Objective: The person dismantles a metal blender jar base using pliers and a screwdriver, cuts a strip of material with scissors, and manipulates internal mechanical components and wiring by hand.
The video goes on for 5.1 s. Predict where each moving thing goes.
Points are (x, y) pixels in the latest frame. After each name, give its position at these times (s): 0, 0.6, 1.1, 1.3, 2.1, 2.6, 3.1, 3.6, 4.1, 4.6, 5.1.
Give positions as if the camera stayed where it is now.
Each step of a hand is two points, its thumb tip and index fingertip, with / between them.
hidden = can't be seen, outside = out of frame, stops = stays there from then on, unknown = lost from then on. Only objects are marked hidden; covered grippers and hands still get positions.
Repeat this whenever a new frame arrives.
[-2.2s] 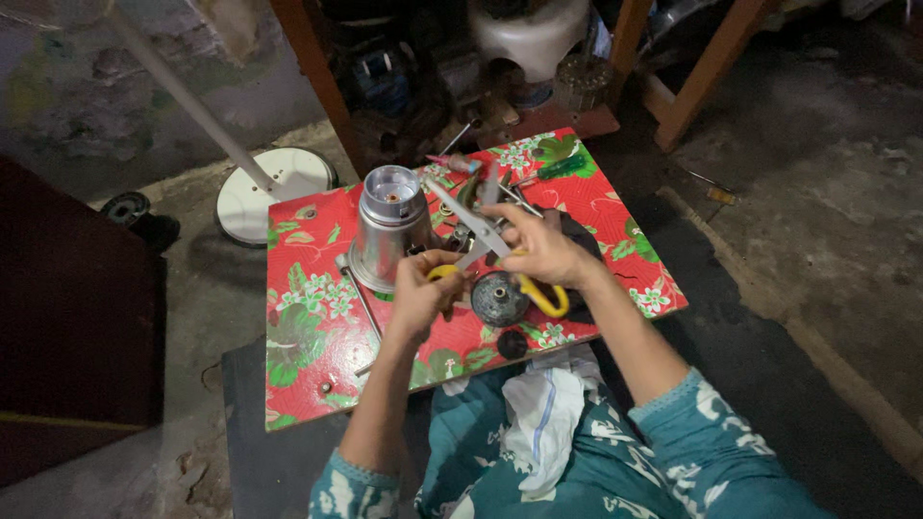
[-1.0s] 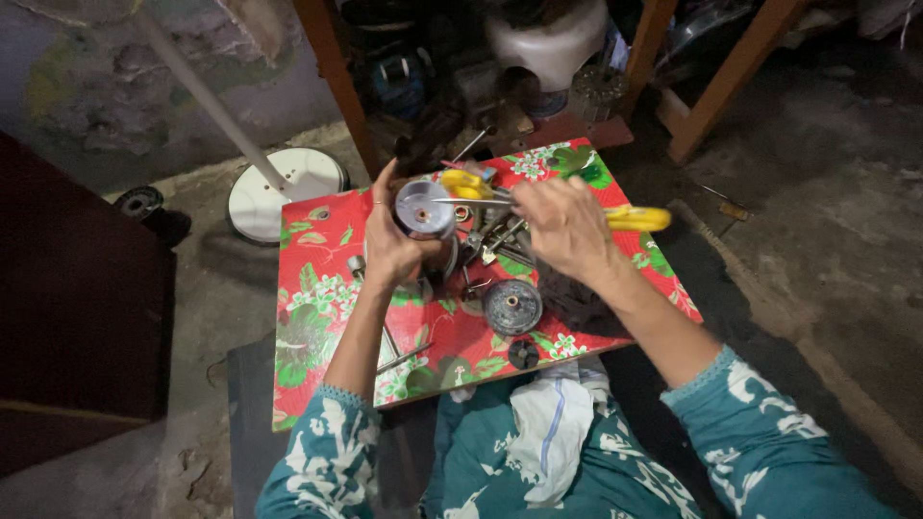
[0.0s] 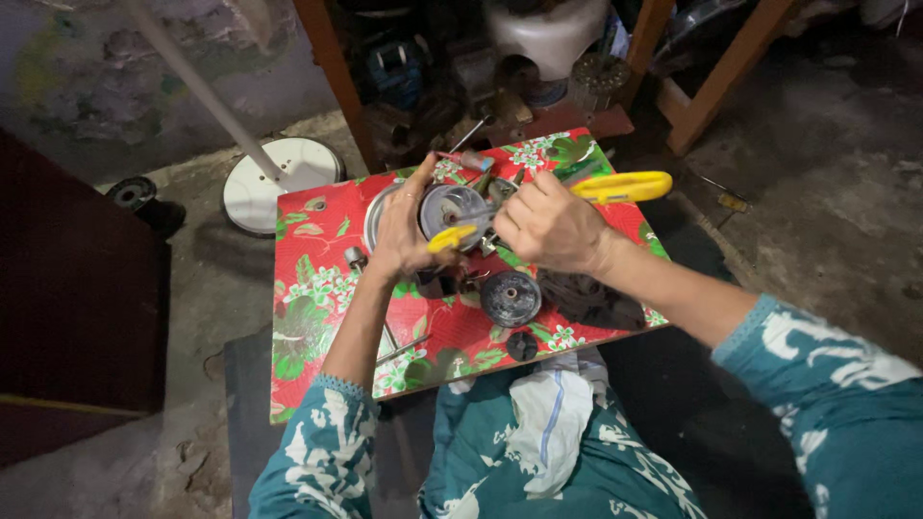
yellow-handled scissors: (537, 209) (530, 202) (529, 207) (521, 208) (535, 194) (527, 200) (527, 194) (527, 192) (527, 194) (532, 190) (530, 201)
left hand: (457, 258)/(431, 159) (459, 258)/(450, 186) (460, 258)/(453, 185) (459, 258)/(449, 183) (463, 255)/(450, 184) (462, 254)/(454, 182) (465, 253)/(452, 176) (471, 250)/(450, 177) (469, 253)/(456, 176) stops
right hand: (512, 228)/(518, 224) (505, 215)/(504, 207) (506, 220)/(508, 209) (500, 226)/(503, 220) (506, 205)/(508, 198) (504, 215)/(501, 206) (497, 210)/(498, 204) (495, 216)/(493, 209) (497, 211)/(496, 205) (500, 203)/(503, 196) (501, 229)/(503, 222)

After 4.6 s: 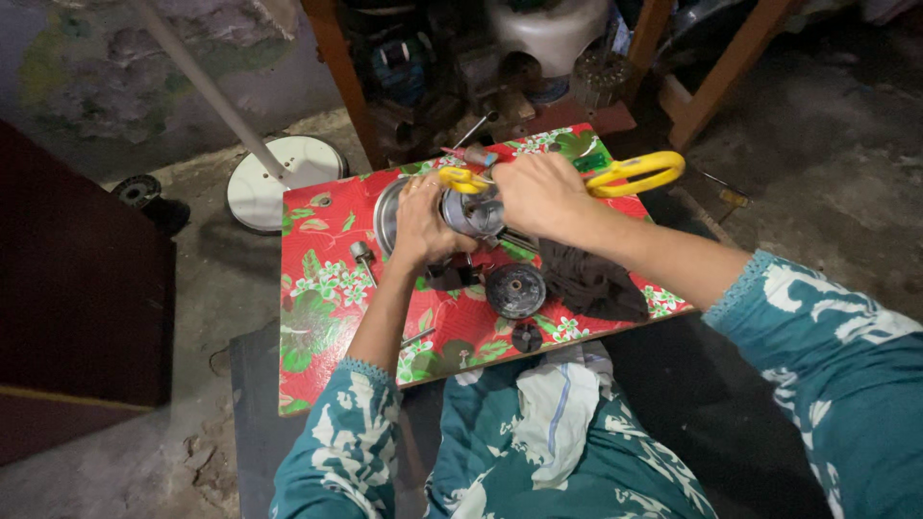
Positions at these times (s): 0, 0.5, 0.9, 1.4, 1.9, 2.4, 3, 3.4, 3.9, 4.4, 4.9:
yellow-handled scissors: (539, 183) (538, 193) (548, 196) (544, 198) (545, 203) (548, 210) (546, 206) (543, 202) (579, 208) (567, 222) (552, 210)
steel blender jar: (434, 212) (437, 224) (437, 212) (439, 215) (439, 212) (440, 212) (433, 228) (430, 234) (432, 222) stops
left hand: (472, 245)/(461, 178) (465, 266)/(466, 175) (480, 239)/(465, 176) (479, 252)/(467, 180) (485, 246)/(471, 178) (490, 242)/(473, 177) (457, 266)/(477, 176) (462, 262)/(463, 197) (474, 254)/(454, 188) (496, 235)/(439, 188) (489, 227)/(441, 190)
right hand: (507, 196)/(510, 190) (508, 221)/(510, 215) (509, 227)/(508, 204) (511, 230)/(507, 205) (512, 231)/(508, 206) (514, 230)/(513, 210) (513, 244)/(506, 217) (509, 243)/(496, 213) (542, 220)/(523, 203) (525, 237)/(516, 217) (510, 235)/(506, 211)

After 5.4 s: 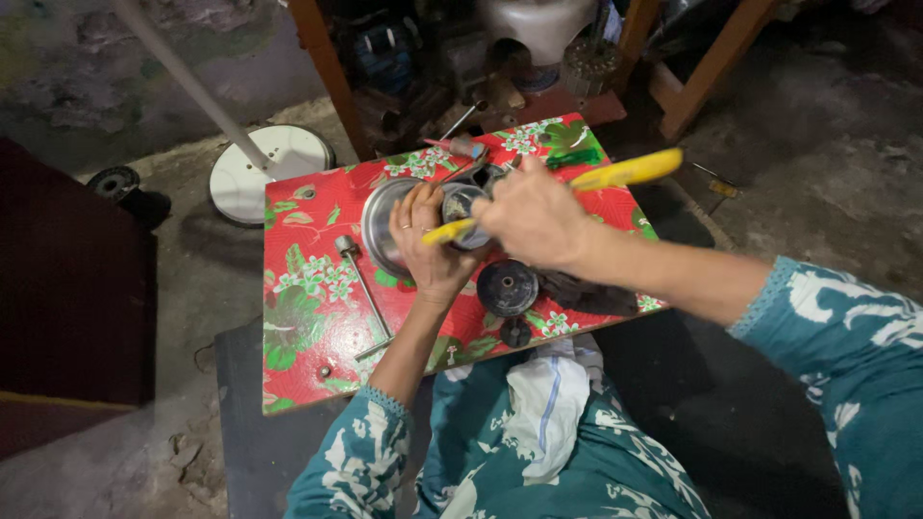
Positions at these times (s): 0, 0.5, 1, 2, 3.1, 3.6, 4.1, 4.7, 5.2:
yellow-handled scissors: (534, 198) (531, 186) (533, 200) (548, 192) (549, 188) (542, 197) (549, 185) (547, 216) (543, 194)
steel blender jar: (430, 223) (429, 224) (434, 224) (440, 226) (440, 225) (437, 223) (434, 243) (437, 218) (436, 219)
left hand: (492, 237)/(443, 190) (490, 233)/(443, 186) (482, 251)/(448, 188) (488, 255)/(458, 187) (486, 255)/(459, 184) (489, 241)/(453, 183) (462, 277)/(454, 186) (476, 249)/(453, 182) (472, 254)/(454, 180)
right hand: (497, 221)/(499, 214) (495, 210)/(499, 203) (501, 222)/(506, 214) (511, 211)/(513, 203) (505, 205)/(511, 201) (505, 225)/(506, 207) (515, 215)/(512, 202) (507, 234)/(510, 219) (508, 219)/(507, 212)

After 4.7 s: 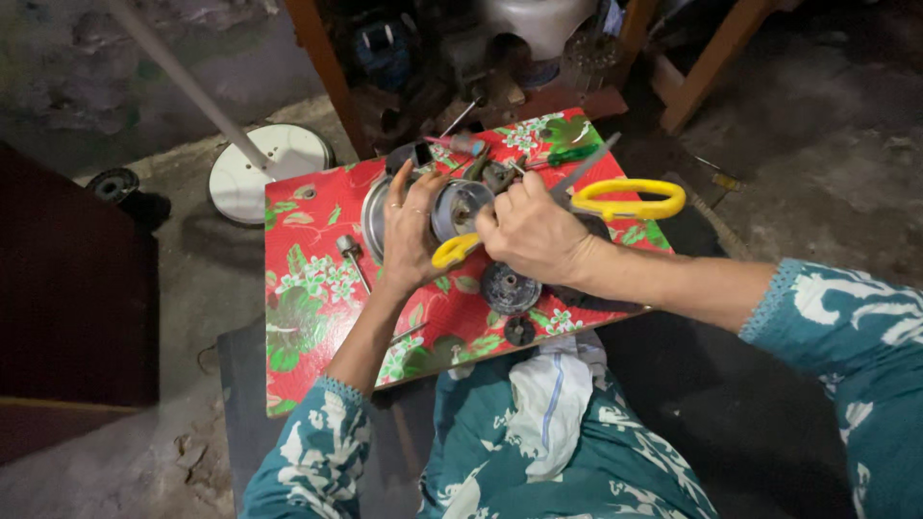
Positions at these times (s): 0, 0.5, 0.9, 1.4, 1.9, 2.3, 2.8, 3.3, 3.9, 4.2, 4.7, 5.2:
yellow-handled scissors: (539, 212) (535, 190) (541, 211) (535, 188) (547, 194) (544, 198) (536, 206) (541, 209) (538, 214) (554, 199) (536, 210) (561, 212)
left hand: (470, 247)/(444, 180) (466, 252)/(446, 178) (470, 250)/(444, 177) (465, 253)/(444, 175) (474, 250)/(439, 185) (453, 262)/(424, 148) (473, 263)/(454, 179) (487, 242)/(438, 184) (479, 260)/(444, 185) (479, 264)/(452, 183) (475, 263)/(442, 185) (468, 261)/(433, 185)
right hand: (500, 231)/(502, 216) (501, 216)/(499, 209) (507, 226)/(504, 207) (501, 215)/(502, 203) (508, 208)/(510, 198) (505, 223)/(507, 213) (496, 240)/(494, 217) (501, 229)/(503, 217) (506, 225)/(504, 216) (510, 215)/(512, 204) (502, 229)/(504, 222) (513, 213)/(525, 205)

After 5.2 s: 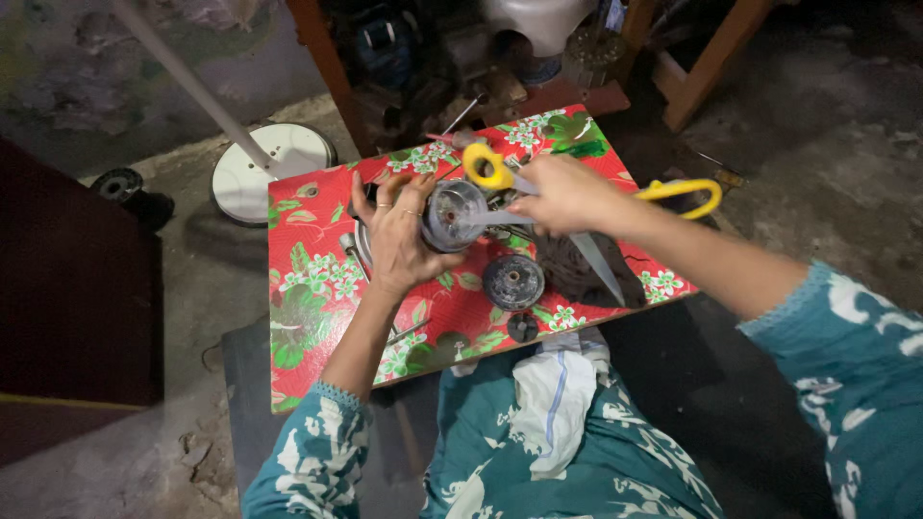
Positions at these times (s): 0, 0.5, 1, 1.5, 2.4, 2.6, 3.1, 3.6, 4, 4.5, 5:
yellow-handled scissors: (562, 205) (554, 193) (552, 204) (551, 205) (546, 207) (546, 207) (546, 207) (546, 207) (546, 207) (546, 202) (541, 198)
left hand: (469, 255)/(433, 178) (441, 279)/(438, 194) (428, 278)/(436, 195) (431, 272)/(434, 194) (406, 268)/(405, 188) (410, 261)/(405, 176) (419, 237)/(368, 161) (536, 302)/(480, 249) (526, 301)/(495, 244) (523, 306)/(496, 248) (498, 273)/(480, 253)
right hand: (514, 206)/(526, 198) (520, 186)/(535, 181) (527, 199)/(539, 187) (528, 199)/(538, 189) (531, 199)/(540, 193) (527, 200)/(537, 193) (528, 199)/(538, 194) (527, 196)/(540, 190) (528, 196)/(540, 190) (529, 195)/(540, 190) (501, 224)/(506, 213)

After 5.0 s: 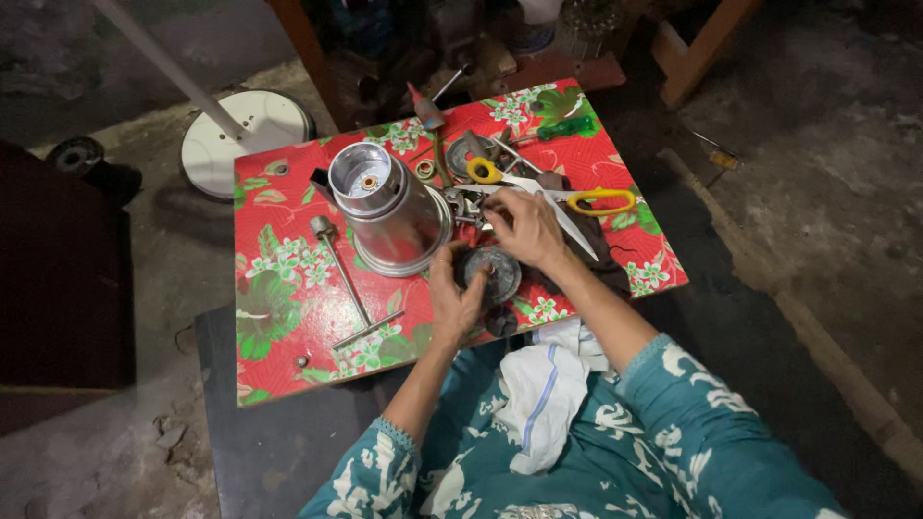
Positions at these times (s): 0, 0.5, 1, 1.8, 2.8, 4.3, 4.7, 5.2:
metal blender blade assembly: (470, 212) (473, 212) (444, 253) (434, 263) (446, 254) (474, 227) (505, 175) (507, 171)
small brown sandpaper piece: hidden (550, 183) (550, 183) (550, 183) (512, 176) (507, 217) (522, 222) (525, 216)
dark brown rag: (580, 248) (580, 248) (580, 248) (580, 248) (580, 248) (580, 248) (554, 276) (481, 252)
left hand: (485, 268)/(466, 246) (463, 248)/(457, 236) (427, 244)/(437, 238) (412, 251)/(425, 246) (418, 233)/(449, 234) (443, 209)/(456, 192) (533, 251)/(524, 242) (458, 211)/(446, 207)
right hand: (490, 216)/(495, 204) (497, 213)/(502, 203) (461, 255)/(467, 251) (521, 251)/(553, 207) (524, 160)/(538, 156) (513, 211)/(516, 211) (524, 187)/(524, 187) (526, 177)/(528, 185)

